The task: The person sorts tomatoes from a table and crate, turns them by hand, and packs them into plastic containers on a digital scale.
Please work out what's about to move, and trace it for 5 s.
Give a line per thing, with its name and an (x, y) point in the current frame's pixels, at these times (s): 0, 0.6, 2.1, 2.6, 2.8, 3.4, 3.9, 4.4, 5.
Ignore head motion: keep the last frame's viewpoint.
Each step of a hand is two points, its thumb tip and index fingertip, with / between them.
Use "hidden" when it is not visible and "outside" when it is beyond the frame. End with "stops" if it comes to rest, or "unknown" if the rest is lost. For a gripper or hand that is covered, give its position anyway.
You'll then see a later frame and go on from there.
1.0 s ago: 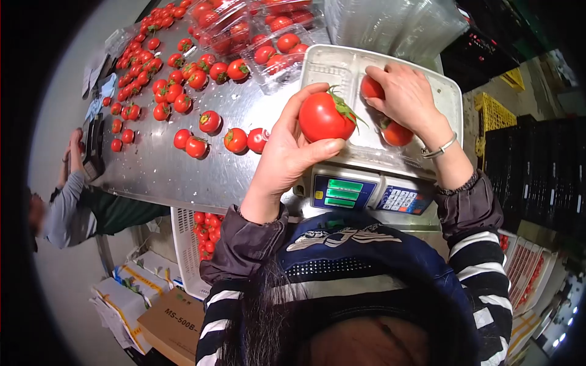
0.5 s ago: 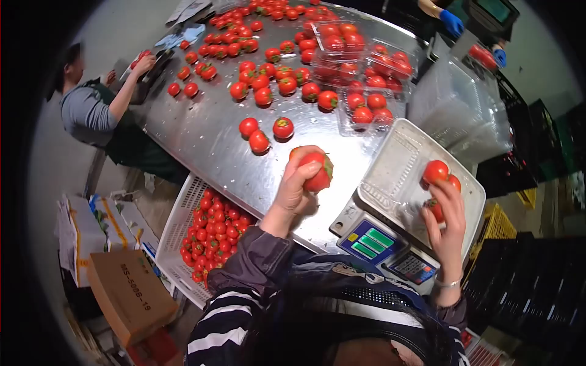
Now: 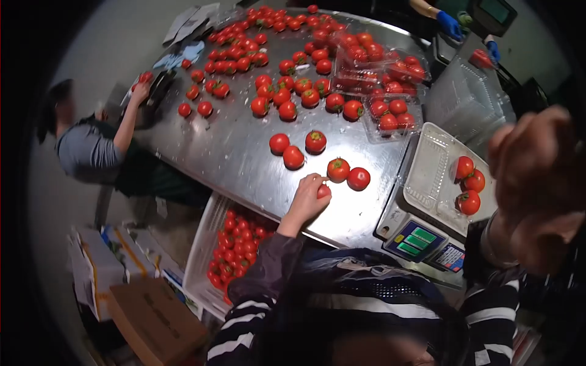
large red tomato: (322, 192) (184, 87) (326, 192) (337, 196) (343, 210) (327, 120) (311, 122) (310, 136) (286, 148)
left hand: (325, 196)/(323, 183) (286, 176)/(287, 165) (238, 71)/(233, 64) (242, 43)/(239, 41) (259, 43)/(257, 40) (298, 72)/(306, 70) (294, 136)/(310, 85) (305, 160)/(289, 102) (281, 161)/(268, 118)

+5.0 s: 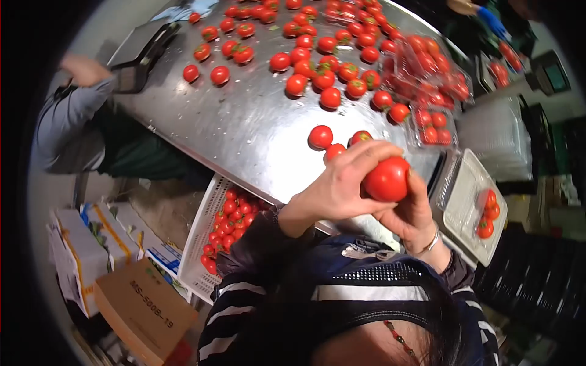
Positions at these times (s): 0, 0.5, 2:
large red tomato: (386, 179) (341, 194) (348, 183)
left hand: (388, 200)/(396, 151) (349, 207)/(344, 169) (235, 49)/(226, 46)
right hand: (411, 170)/(376, 158) (353, 184)/(329, 181) (344, 184)/(344, 179)

